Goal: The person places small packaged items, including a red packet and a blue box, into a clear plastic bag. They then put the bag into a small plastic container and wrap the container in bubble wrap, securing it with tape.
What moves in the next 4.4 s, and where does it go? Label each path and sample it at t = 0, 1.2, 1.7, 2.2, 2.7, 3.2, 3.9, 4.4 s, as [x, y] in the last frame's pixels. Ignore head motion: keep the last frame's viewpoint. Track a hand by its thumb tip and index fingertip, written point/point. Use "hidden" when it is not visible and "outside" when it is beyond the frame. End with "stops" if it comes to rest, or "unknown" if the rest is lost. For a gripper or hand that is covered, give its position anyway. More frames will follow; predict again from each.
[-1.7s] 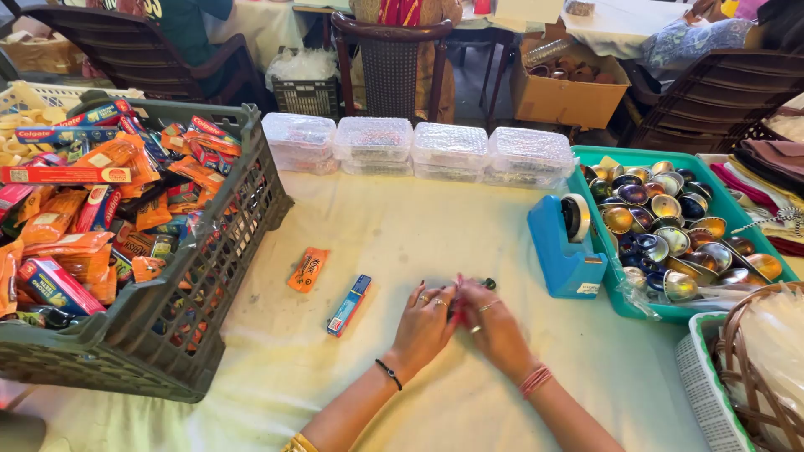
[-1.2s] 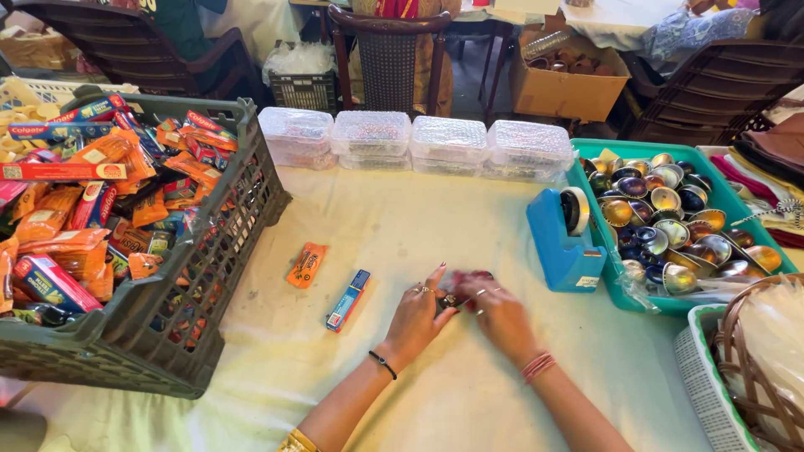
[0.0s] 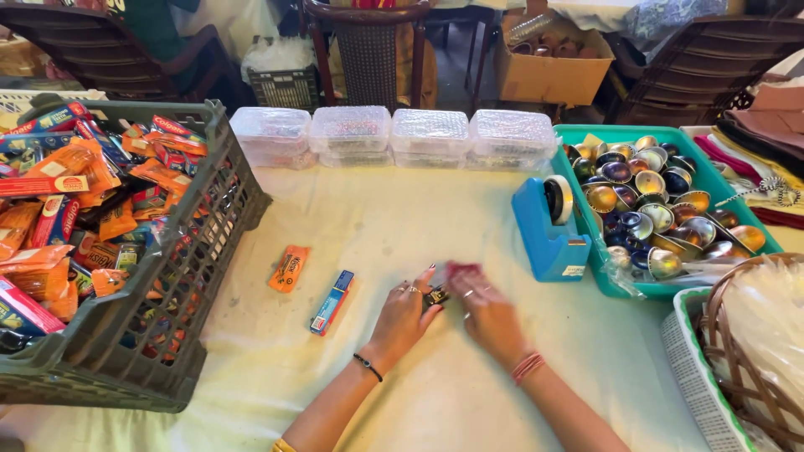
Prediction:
small dark green bottle: [436, 296] [458, 282] [434, 298] [436, 294] [426, 290] [434, 293] [442, 288] [443, 290]
red patterned cloth: [462, 274] [443, 287] [452, 275] [454, 272] [447, 272] [460, 267] [446, 274] [468, 268]
left hand: [440, 307]/[430, 267] [436, 310]/[431, 267] [435, 309]/[432, 271] [435, 306]/[434, 279] [424, 299]/[424, 279] [433, 309]/[424, 266] stops
right hand: [475, 309]/[454, 280] [450, 318]/[435, 295] [461, 301]/[447, 280] [464, 303]/[448, 277] [455, 308]/[440, 282] [465, 301]/[452, 274] [456, 310]/[437, 286] [480, 295]/[466, 267]

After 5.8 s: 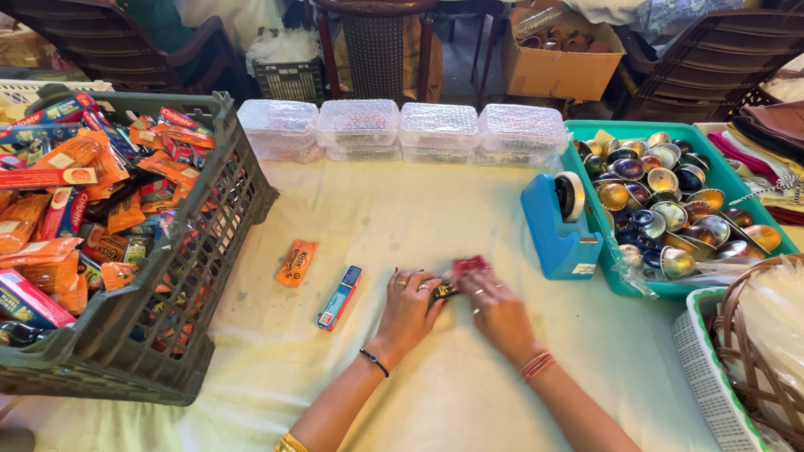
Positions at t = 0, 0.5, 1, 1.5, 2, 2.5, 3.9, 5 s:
small dark green bottle: [445, 290] [472, 275] [444, 292] [457, 284] [458, 293] [437, 286] [459, 298] [439, 298]
red patterned cloth: [469, 267] [452, 274] [456, 270] [479, 262] [480, 265] [455, 297] [473, 277] [456, 265]
left hand: [441, 302]/[438, 283] [439, 302]/[437, 282] [440, 299]/[442, 280] [448, 298]/[442, 284] [457, 317]/[455, 286] [464, 321]/[437, 260] [459, 314]/[449, 277] [443, 301]/[436, 264]
right hand: [481, 302]/[464, 279] [470, 315]/[448, 288] [467, 294]/[457, 270] [493, 271]/[489, 260] [494, 272]/[489, 268] [450, 302]/[439, 295] [476, 284]/[472, 270] [453, 304]/[445, 271]

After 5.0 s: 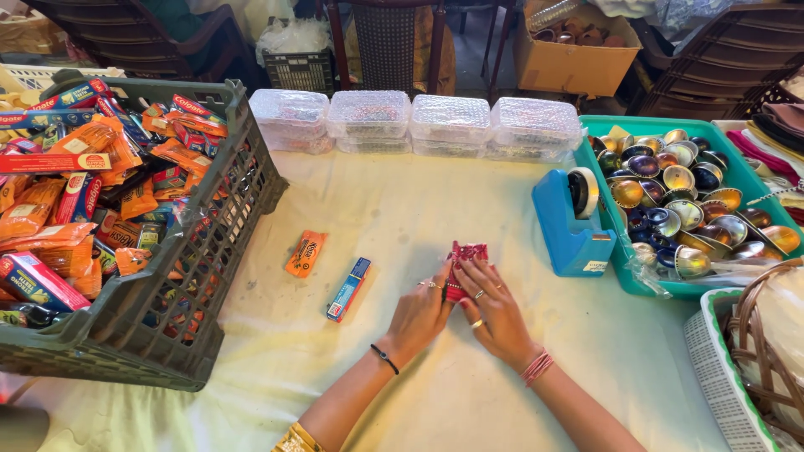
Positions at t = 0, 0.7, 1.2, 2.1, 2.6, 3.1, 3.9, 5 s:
small dark green bottle: [448, 294] [467, 273] [471, 289] [444, 269] [428, 265] [465, 300] [475, 291] [473, 271]
red patterned cloth: [467, 261] [456, 272] [484, 276] [475, 289] [477, 285] [481, 275] [499, 270] [470, 283]
left hand: [453, 297]/[446, 260] [449, 303]/[438, 254] [465, 307]/[464, 276] [443, 279]/[430, 256] [427, 262]/[433, 253] [469, 313]/[459, 266] [476, 309]/[469, 279] [468, 305]/[461, 305]
right hand: [464, 300]/[456, 267] [455, 313]/[445, 284] [496, 268]/[479, 268] [489, 280]/[478, 273] [486, 276]/[477, 273] [494, 270]/[480, 267] [513, 262]/[496, 262] [478, 285]/[468, 276]

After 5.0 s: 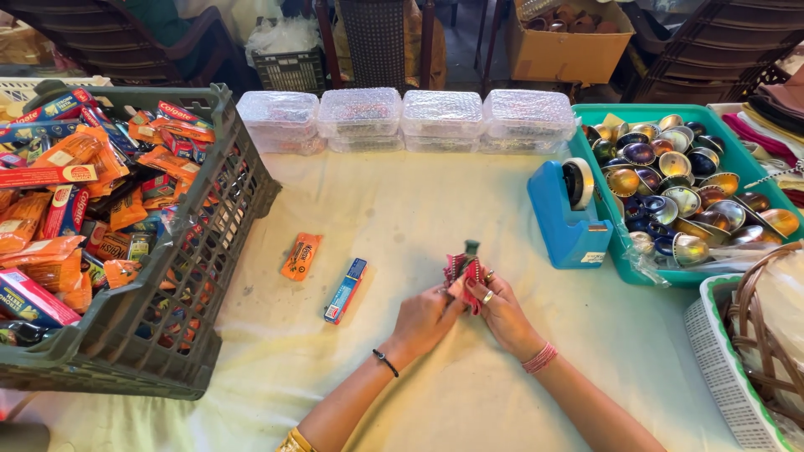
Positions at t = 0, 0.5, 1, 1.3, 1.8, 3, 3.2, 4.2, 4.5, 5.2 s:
small dark green bottle: [467, 266] [486, 285] [474, 282] [480, 303] [451, 265] [272, 243] [273, 245] [279, 257] stops
red patterned cloth: [465, 279] [486, 274] [473, 282] [489, 270] [461, 291] [475, 278] [474, 278] [478, 258] [457, 274] [451, 278]
blue toothpaste box: [345, 290] [345, 290] [345, 290] [345, 290] [345, 290] [345, 290] [345, 290] [450, 292] [463, 272] [464, 272]
left hand: [463, 301]/[456, 301] [476, 316]/[464, 308] [467, 314]/[455, 311] [482, 327]/[456, 312] [462, 309]/[429, 250] [286, 245]/[264, 240] [319, 242]/[290, 236] [454, 311]/[441, 290] [442, 310]/[436, 290] [441, 309]/[435, 286]
right hand: [473, 281]/[463, 272] [496, 265]/[480, 269] [483, 270]/[470, 258] [502, 258]/[478, 269] [460, 287]/[445, 280] [490, 261]/[471, 279] [492, 260]/[470, 275] [485, 285]/[471, 264] [472, 308]/[452, 293] [460, 312]/[443, 296]

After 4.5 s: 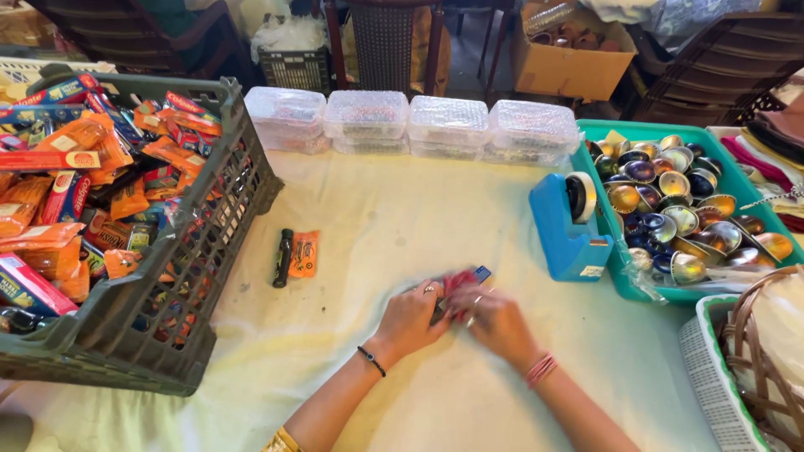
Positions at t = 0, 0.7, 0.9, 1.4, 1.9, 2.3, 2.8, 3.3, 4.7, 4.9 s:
red patterned cloth: [460, 285] [454, 289] [501, 266] [474, 271] [464, 281] [485, 272] [475, 274] [496, 268] [455, 285] [499, 267]
blue toothpaste box: [467, 284] [468, 283] [464, 291] [454, 291] [452, 295] [450, 292] [447, 294] [462, 291] [476, 282] [463, 288]
left hand: [443, 321]/[438, 300] [442, 319]/[437, 296] [444, 310]/[438, 295] [437, 303]/[440, 286] [442, 305]/[443, 278] [441, 309]/[431, 262] [443, 308]/[437, 269] [449, 311]/[444, 284] [439, 314]/[444, 269] [445, 308]/[439, 267]
right hand: [474, 320]/[454, 304] [462, 324]/[445, 307] [513, 291]/[498, 271] [490, 300]/[464, 271] [481, 318]/[452, 291] [494, 303]/[472, 280] [486, 305]/[462, 284] [503, 289]/[489, 273] [468, 318]/[447, 298] [505, 285]/[495, 271]

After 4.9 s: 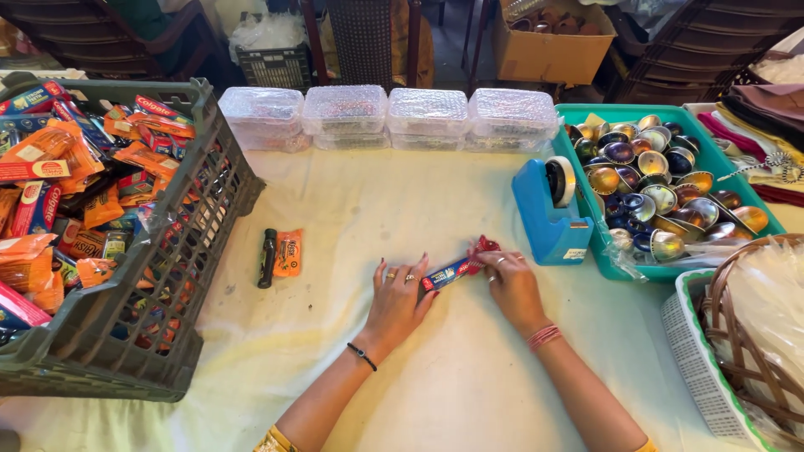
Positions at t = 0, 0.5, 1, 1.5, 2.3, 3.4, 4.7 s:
red patterned cloth: [484, 251] [461, 257] [459, 257] [466, 277] [444, 273] [507, 249] [525, 246]
blue toothpaste box: [447, 274] [433, 275] [433, 281] [433, 266] [426, 274] hidden [405, 295]
orange sachet packet: [288, 252] [288, 252] [288, 252] [288, 252] [288, 252] [379, 282] [405, 272]
left hand: [431, 295]/[423, 254] [420, 289]/[431, 275] [427, 293]/[424, 255] [431, 282]/[426, 258] [434, 288]/[432, 265] [434, 295]/[421, 250] outside
right hand: [490, 269]/[480, 255] [465, 282]/[452, 268] [468, 281]/[454, 267] [476, 269]/[475, 263] [458, 282]/[454, 264] [523, 255]/[527, 238] outside

